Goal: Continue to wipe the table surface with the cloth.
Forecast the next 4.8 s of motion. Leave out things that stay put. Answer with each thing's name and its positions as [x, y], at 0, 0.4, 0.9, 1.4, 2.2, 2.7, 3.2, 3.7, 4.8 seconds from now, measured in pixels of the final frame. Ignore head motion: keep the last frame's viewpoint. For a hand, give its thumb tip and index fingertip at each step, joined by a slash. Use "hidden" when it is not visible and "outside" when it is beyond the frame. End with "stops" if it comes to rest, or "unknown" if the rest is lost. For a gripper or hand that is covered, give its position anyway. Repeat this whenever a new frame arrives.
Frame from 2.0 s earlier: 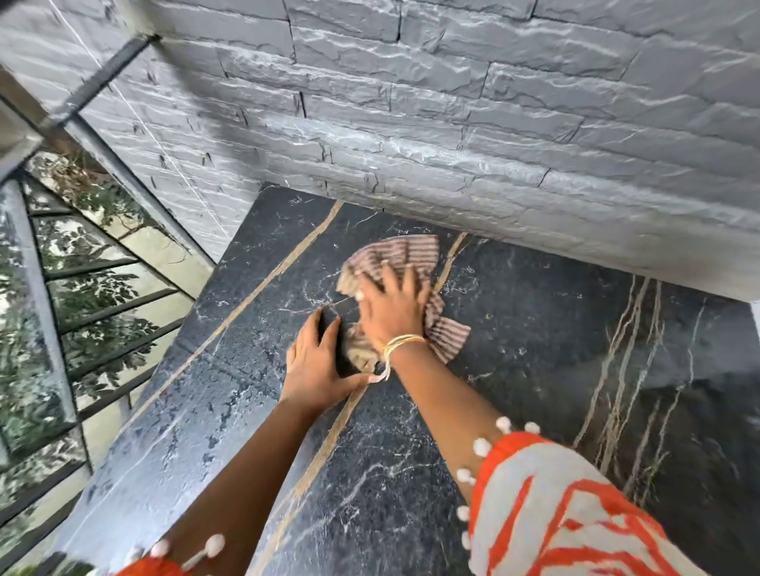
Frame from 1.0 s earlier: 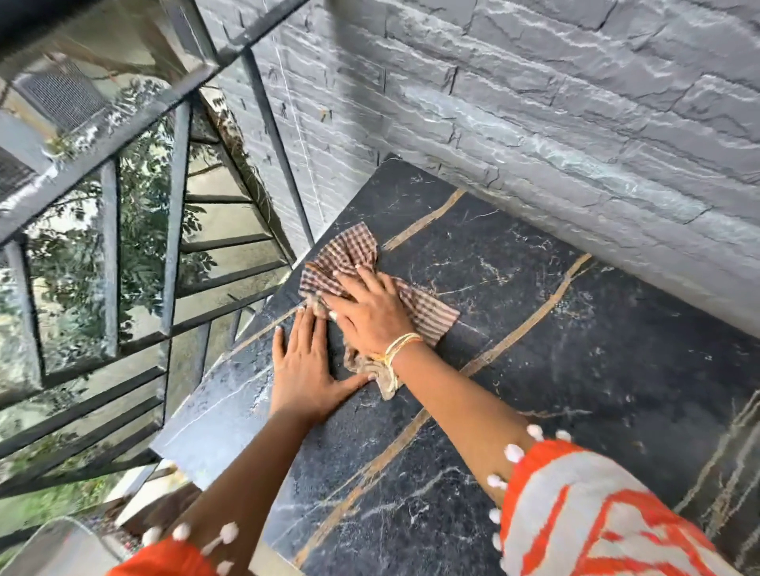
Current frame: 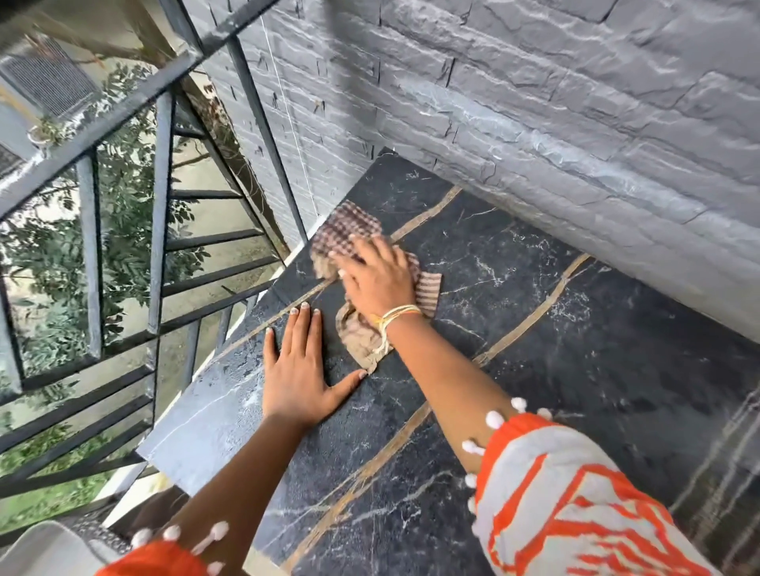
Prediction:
red checkered cloth: [368, 279] [561, 353] [488, 365] [667, 468] [683, 488] [560, 443] [568, 458] [373, 359] [309, 332]
left hand: [362, 366]/[312, 312] [361, 370]/[344, 343] [446, 444]/[424, 407] [525, 487]/[495, 402] [527, 492]/[497, 402] [494, 526]/[457, 406] [370, 474]/[317, 372] [341, 462]/[282, 371] [342, 457]/[271, 372]
right hand: [351, 276]/[341, 263] [556, 336]/[564, 324] [480, 370]/[472, 349] [661, 457]/[665, 433] [683, 474]/[693, 444] [518, 433]/[523, 402] [562, 451]/[573, 421] [327, 373]/[327, 348] [288, 336]/[269, 316]

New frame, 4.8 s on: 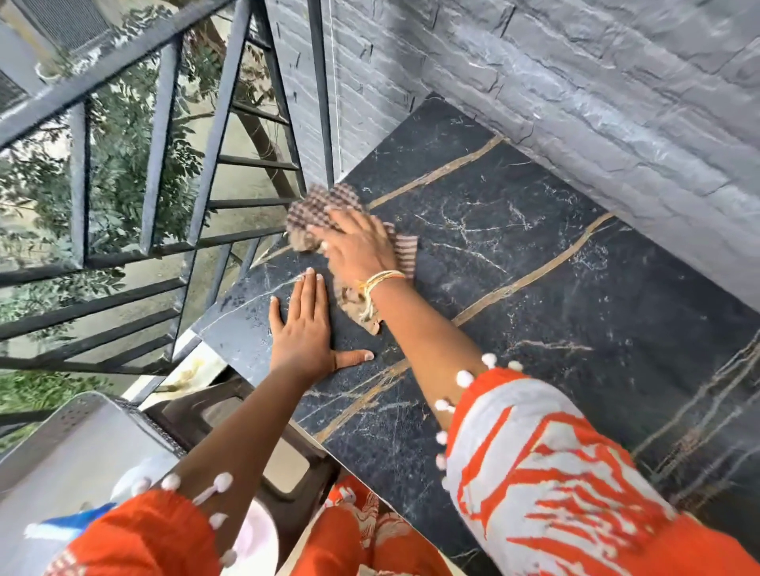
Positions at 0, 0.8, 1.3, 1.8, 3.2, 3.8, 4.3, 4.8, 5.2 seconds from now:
red checkered cloth: [350, 247] [378, 280] [571, 387] [506, 400] [521, 459] [262, 326] [343, 326] [287, 359] [431, 451]
left hand: [376, 352]/[315, 276] [372, 354]/[313, 277] [400, 380]/[362, 298] [487, 500]/[447, 390] [312, 409]/[261, 341] [267, 415]/[221, 346] [257, 426]/[223, 351] [221, 430]/[244, 388] [338, 453]/[355, 408]
right hand: [332, 247]/[315, 228] [350, 297]/[347, 273] [556, 377]/[570, 356] [491, 405]/[485, 371] [486, 434]/[514, 417] [234, 348]/[217, 323] [317, 315]/[329, 287] [258, 400]/[247, 367] [402, 453]/[409, 413]

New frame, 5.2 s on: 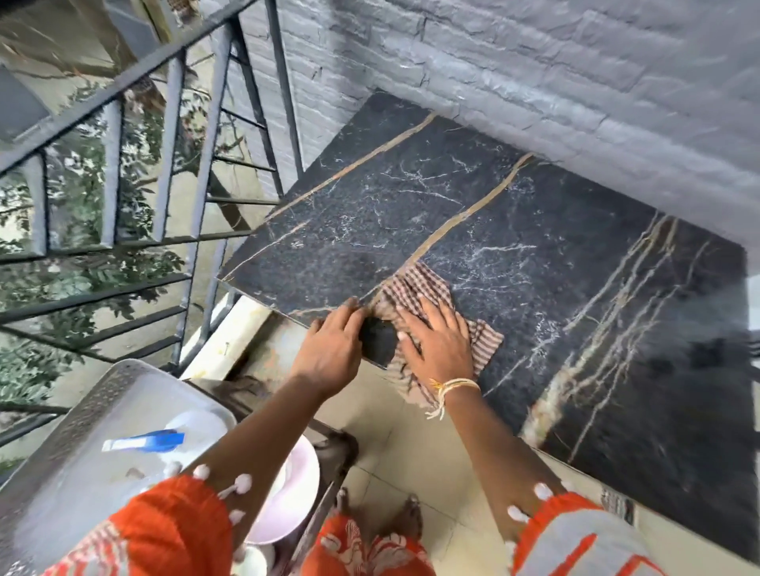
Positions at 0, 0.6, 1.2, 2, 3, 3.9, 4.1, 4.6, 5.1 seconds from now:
red checkered cloth: [430, 333] [511, 373] [474, 351] [465, 350] [558, 396] [599, 236] [612, 232] [542, 318] [584, 207]
left hand: [357, 342]/[364, 308] [388, 350]/[383, 309] [390, 349]/[382, 310] [393, 349]/[382, 311] [509, 369]/[483, 330] [495, 330]/[479, 305] [492, 330]/[479, 306] [473, 331]/[456, 309] [473, 333]/[456, 311]
right hand: [407, 336]/[407, 311] [489, 348]/[509, 337] [456, 351]/[460, 326] [431, 350]/[438, 326] [542, 403]/[529, 379] [598, 231]/[591, 211] [582, 236]/[575, 221] [538, 331]/[513, 324] [567, 203]/[563, 191]

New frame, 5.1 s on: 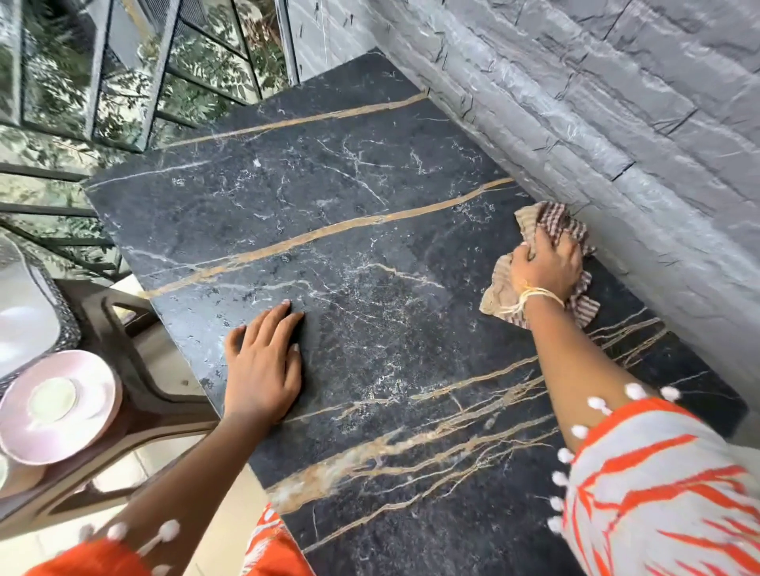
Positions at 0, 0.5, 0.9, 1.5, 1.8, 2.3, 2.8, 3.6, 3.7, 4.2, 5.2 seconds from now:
red checkered cloth: [543, 264] [287, 357] [416, 226] [353, 224] [227, 327] [371, 181] [416, 157] [354, 132] [397, 127] [288, 143] [304, 136]
left hand: [295, 351]/[298, 319] [211, 262]/[212, 233] [259, 222]/[265, 197] [240, 222]/[253, 198] [188, 219]/[195, 189] [219, 185]/[223, 158] [214, 169]/[217, 149] [227, 147]/[221, 121] [235, 142]/[230, 116] [232, 142]/[225, 118] [219, 149]/[215, 131]
right hand: [520, 251]/[528, 235] [266, 398]/[241, 376] [404, 223]/[395, 200] [321, 229]/[319, 214] [204, 361]/[188, 352] [360, 169]/[356, 151] [376, 154]/[377, 144] [343, 120]/[342, 104] [384, 111]/[390, 98] [260, 141]/[252, 128] [269, 133]/[283, 116]

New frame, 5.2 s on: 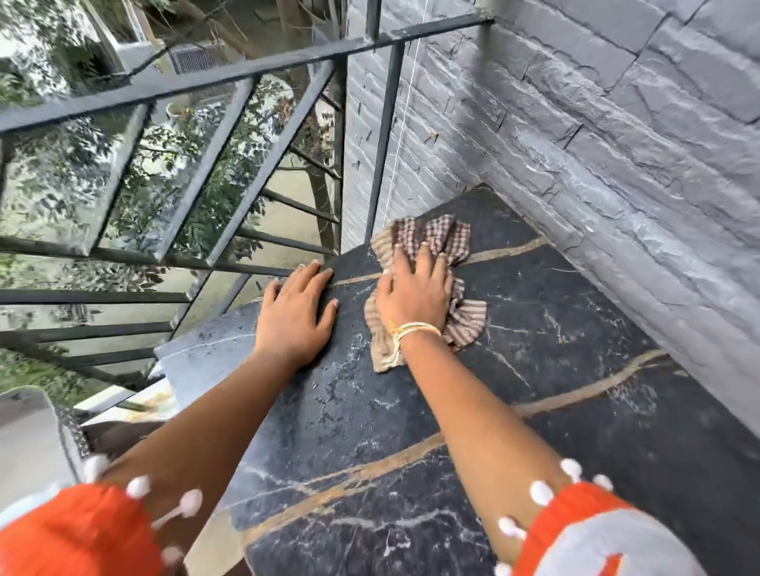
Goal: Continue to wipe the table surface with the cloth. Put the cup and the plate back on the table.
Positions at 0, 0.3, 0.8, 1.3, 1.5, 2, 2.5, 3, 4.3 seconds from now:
red checkered cloth: [422, 285] [295, 345] [283, 431] outside outside outside outside outside outside
left hand: [328, 302]/[319, 275] [167, 356]/[167, 353] [190, 467]/[194, 473] outside outside outside outside outside outside
right hand: [383, 281]/[395, 258] [238, 361]/[246, 324] [219, 486]/[217, 437] outside outside outside outside outside outside

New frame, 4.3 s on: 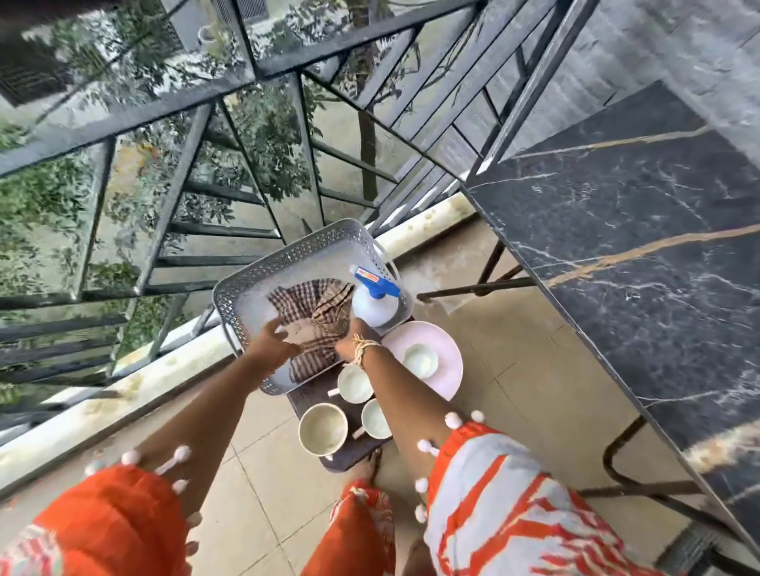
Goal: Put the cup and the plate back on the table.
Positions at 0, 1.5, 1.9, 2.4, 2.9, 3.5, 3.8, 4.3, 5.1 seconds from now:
small white cup: [420, 360] [420, 360] [420, 360] [415, 359] [422, 370] [440, 367] [541, 364] [749, 315] [740, 152]
small white cup: [354, 382] [354, 382] [354, 382] [354, 382] [363, 383] [379, 374] [469, 349] [670, 253] [689, 117]
left hand: [296, 354]/[281, 322] [529, 429]/[518, 409] [400, 395]/[395, 377] [356, 393]/[351, 358] [357, 396]/[366, 366] [382, 400]/[380, 351] [486, 381]/[471, 328] [702, 285]/[661, 234] [707, 130]/[685, 99]
right hand: [340, 346]/[349, 329] [572, 451]/[559, 443] [461, 417]/[465, 398] [415, 384]/[418, 336] [417, 391]/[425, 349] [431, 390]/[446, 348] [520, 398]/[541, 341] [722, 337]/outside [721, 160]/[748, 142]

